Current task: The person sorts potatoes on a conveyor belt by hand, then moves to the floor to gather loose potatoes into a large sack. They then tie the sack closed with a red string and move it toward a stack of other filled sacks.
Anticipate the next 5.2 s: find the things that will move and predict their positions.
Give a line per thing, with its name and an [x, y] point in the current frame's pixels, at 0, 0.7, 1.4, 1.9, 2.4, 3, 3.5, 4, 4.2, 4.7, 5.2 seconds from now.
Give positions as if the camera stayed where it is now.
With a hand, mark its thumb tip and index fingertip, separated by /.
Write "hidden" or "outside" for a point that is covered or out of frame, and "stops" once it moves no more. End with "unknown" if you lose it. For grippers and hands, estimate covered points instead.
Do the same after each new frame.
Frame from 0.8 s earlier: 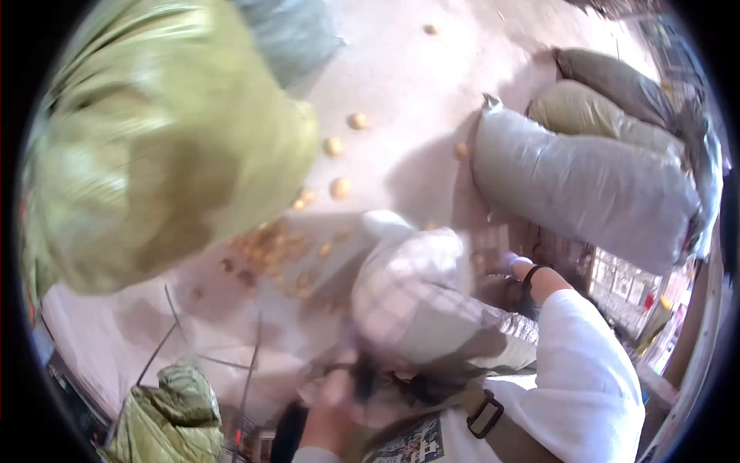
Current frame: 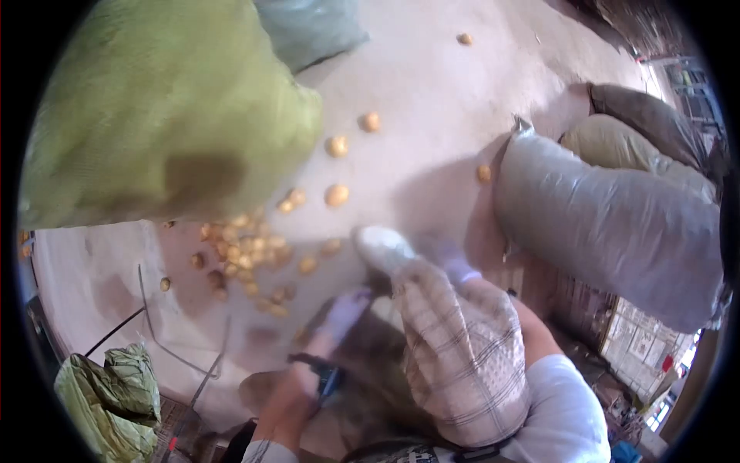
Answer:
round yellow potato: [370, 120] [370, 120] [370, 120] [404, 121] hidden hidden hidden hidden hidden hidden hidden
small handful of potatoes: hidden [360, 221] [337, 201] hidden hidden hidden hidden hidden hidden hidden hidden
large handful of potatoes: hidden hidden hidden hidden hidden hidden [197, 316] [240, 245] [239, 240] [190, 300] hidden
left hand: [355, 294]/[366, 298] [333, 191]/[359, 191] [332, 186]/[342, 189] [370, 167]/[363, 156] [346, 236]/[332, 219] unknown
right hand: [421, 260]/[420, 243] [472, 165]/[481, 151] [459, 53]/[455, 41] [359, 147]/[349, 127] [404, 134]/[404, 119] unknown

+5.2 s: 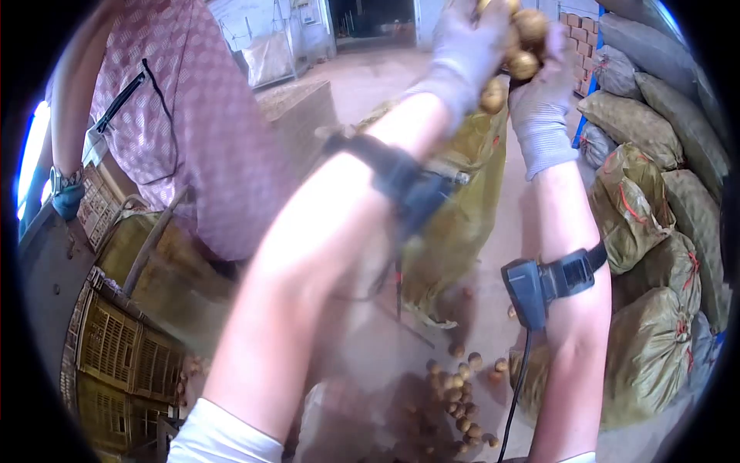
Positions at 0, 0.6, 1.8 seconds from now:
handful of potatoes: hidden [462, 381] [574, 155]
left hand: [504, 2]/[499, 10] [430, 365]/[446, 343] [598, 160]/[587, 119]
right hand: [531, 37]/[512, 28] [506, 418]/[512, 419] [586, 192]/[585, 162]

